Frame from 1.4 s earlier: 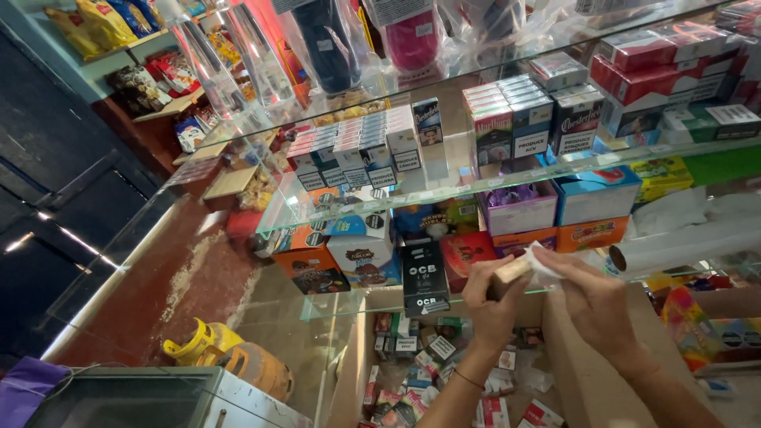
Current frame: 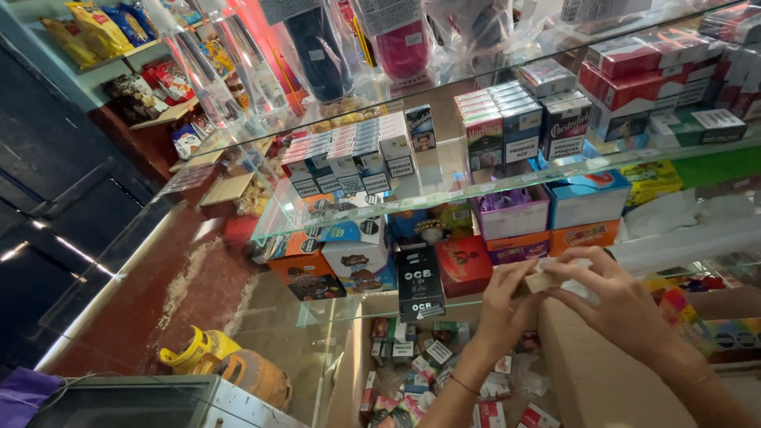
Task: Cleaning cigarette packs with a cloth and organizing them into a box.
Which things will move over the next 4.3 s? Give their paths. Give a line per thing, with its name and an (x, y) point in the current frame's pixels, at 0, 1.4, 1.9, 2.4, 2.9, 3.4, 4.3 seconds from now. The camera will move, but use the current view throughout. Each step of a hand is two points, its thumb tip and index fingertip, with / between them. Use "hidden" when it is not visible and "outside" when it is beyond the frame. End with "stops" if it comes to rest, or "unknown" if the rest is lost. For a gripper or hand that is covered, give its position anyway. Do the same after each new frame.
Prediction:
gold cigarette pack: (541, 282) (529, 102) (506, 85) stops
white wiping cloth: (575, 285) hidden hidden hidden (608, 308) (613, 321) (614, 308)
left hand: (541, 289)/(534, 259) (530, 280)/(526, 268) (552, 308)/(553, 303) (518, 369)/(516, 370) (504, 345)/(502, 340) (522, 396)/(515, 380) (550, 420)/(540, 413)
right hand: (555, 296)/(544, 263) (553, 114)/(561, 91) (527, 85)/(520, 84) (544, 248)/(550, 238) (570, 297)/(576, 285) (574, 311)/(582, 297) (589, 299)/(600, 280)

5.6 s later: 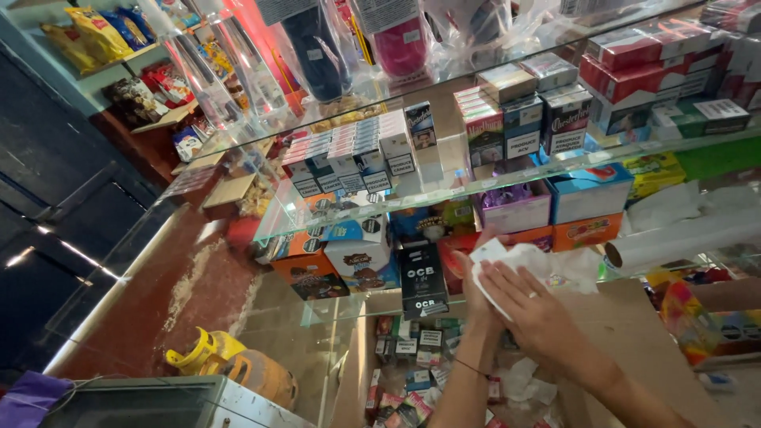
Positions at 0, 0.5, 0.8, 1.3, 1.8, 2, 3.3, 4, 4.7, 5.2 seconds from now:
white wiping cloth: (514, 269) (512, 284) (537, 281) (532, 263) (500, 244) (538, 266) (542, 278) (505, 256) (539, 270) (572, 277)
red and white Chesterfield pack: (487, 259) (488, 260) (500, 249) (505, 244) (501, 240) (499, 239) (485, 249) (488, 241) (499, 247) (500, 244)
left hand: (456, 248)/(500, 233) (456, 250)/(481, 228) (497, 250)/(486, 228) (484, 250)/(503, 229) (492, 246)/(491, 227) (485, 248)/(488, 222) (480, 246)/(476, 240) (486, 242)/(481, 218) (477, 245)/(511, 232) (507, 253)/(467, 225)
right hand: (500, 308)/(479, 277) (531, 312)/(485, 281) (529, 286)/(524, 263) (517, 289)/(496, 261) (490, 274)/(481, 243) (558, 291)/(517, 264) (535, 286)/(513, 266) (504, 281)/(482, 262) (560, 286)/(519, 275) (586, 270)/(559, 264)

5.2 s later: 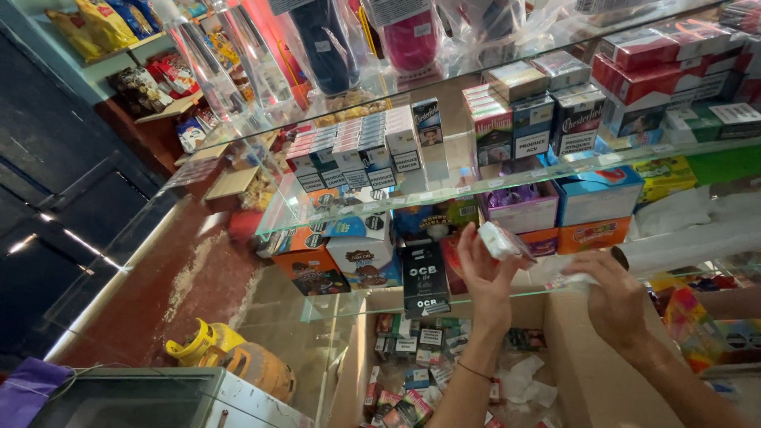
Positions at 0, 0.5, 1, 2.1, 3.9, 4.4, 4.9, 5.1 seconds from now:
white wiping cloth: (578, 281) (579, 287) (601, 314) hidden hidden hidden (699, 214) (643, 232)
red and white Chesterfield pack: (505, 245) (532, 260) (572, 254) hidden hidden hidden hidden hidden
left hand: (513, 255)/(473, 225) (541, 266)/(518, 241) (558, 275)/(520, 246) (549, 270)/(535, 241) (550, 277)/(551, 264) (469, 408)/(465, 406) outside/(436, 423) (483, 355)/(464, 356)
right hand: (592, 274)/(565, 267) (552, 285)/(555, 257) (591, 248)/(575, 262) unknown

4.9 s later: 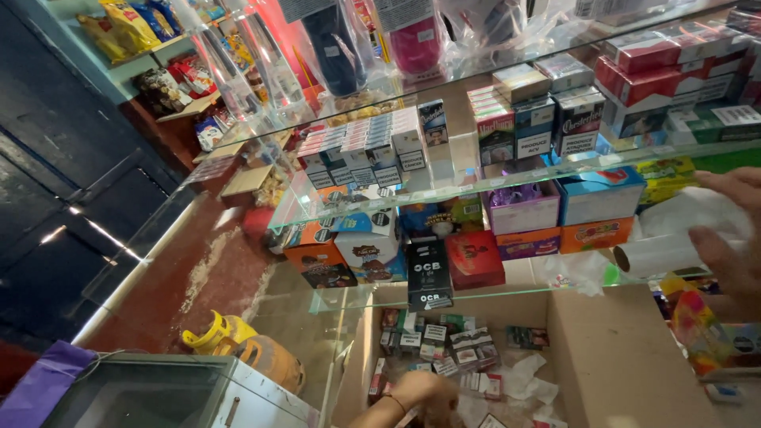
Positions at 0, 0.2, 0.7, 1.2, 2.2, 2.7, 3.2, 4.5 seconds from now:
white wiping cloth: (710, 214) (652, 232) (548, 282) (523, 284) (565, 264) (523, 311) (520, 295) (528, 300)
gold cigarette pack: hidden (484, 340) (505, 273) (506, 260) (512, 270) (506, 271) (508, 266) (514, 259)
left hand: (446, 420)/(444, 415) (491, 348)/(472, 349) (497, 252)/(519, 251) (488, 262)/(519, 256) (488, 257)/(501, 242) (484, 255)/(493, 242) (500, 254)/(498, 245) (481, 253)/(517, 234)
right hand: (696, 242)/(705, 175) (647, 251)/(644, 201) (553, 283)/(538, 253) (497, 308)/(484, 275) (575, 267)/(579, 243) (536, 319)/(511, 286) (541, 311)/(510, 264) (535, 310)/(504, 285)

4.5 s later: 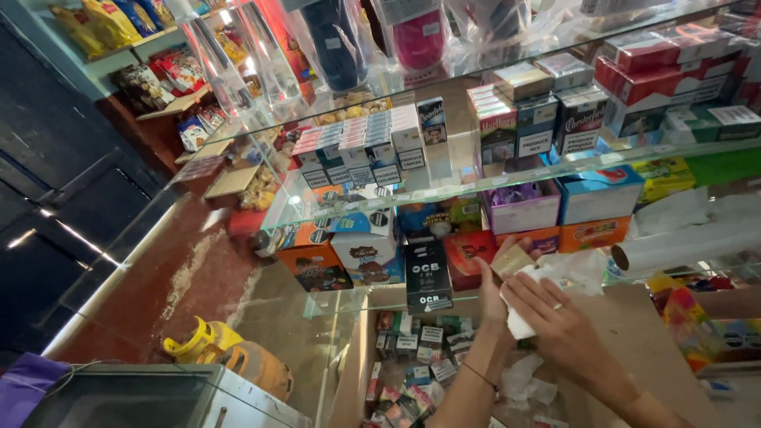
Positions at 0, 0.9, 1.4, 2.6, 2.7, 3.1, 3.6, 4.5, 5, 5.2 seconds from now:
white wiping cloth: (528, 302) (539, 292) (579, 282) (553, 101) (531, 94) (521, 86) (536, 115) (572, 188) (624, 292) (612, 284)
gold cigarette pack: (511, 262) (517, 273) (530, 297) (526, 78) (520, 73) (513, 67) (515, 69) stops
pink Marlboro pack: hidden hidden hidden hidden hidden hidden hidden hidden (414, 393) (430, 392)
left hand: (479, 256)/(514, 236) (512, 282)/(495, 239) (494, 254)/(554, 260) (510, 260)/(556, 273) (511, 260)/(556, 273) (514, 260)/(560, 275) (524, 263)/(562, 278) (511, 374)/(497, 384) outside/(404, 373) (428, 421)/(415, 385)
right hand: (534, 312)/(504, 287) (532, 300)/(519, 271) (569, 277)/(554, 253) (548, 99)/(544, 75) (542, 99)/(523, 71) (534, 82)/(514, 70) (535, 83)/(491, 76) (560, 168)/(547, 154) (595, 288)/(589, 260) (589, 289)/(586, 244)

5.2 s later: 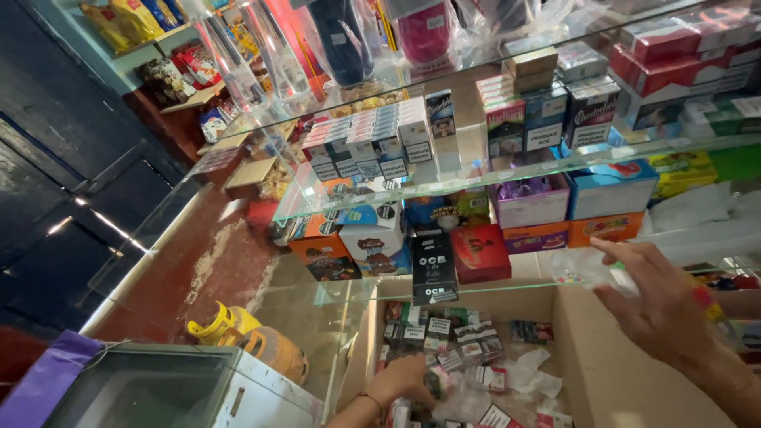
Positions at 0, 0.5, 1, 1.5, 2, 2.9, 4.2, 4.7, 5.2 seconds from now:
white wiping cloth: (623, 282) (598, 246) (528, 278) (526, 267) (530, 268) (523, 257) (532, 268) (529, 276) (526, 276)
pink Marlboro pack: (436, 382) (523, 255) (508, 250) (509, 250) (510, 250) (510, 241) (514, 260) (509, 254) (504, 249)
left hand: (433, 409)/(422, 374) (539, 260)/(530, 246) (490, 250)/(521, 250) (486, 251)/(530, 256) (490, 250)/(532, 259) (519, 258)/(511, 239) (489, 253)/(528, 245) (483, 251)/(520, 234) (483, 248)/(532, 257)
right hand: (598, 286)/(598, 240) (575, 243)/(575, 230) (519, 300)/(497, 278) (527, 296)/(500, 270) (530, 297)/(505, 268) (526, 292)/(511, 255) (532, 291)/(529, 258) (545, 309)/(517, 278) (539, 313)/(509, 282)

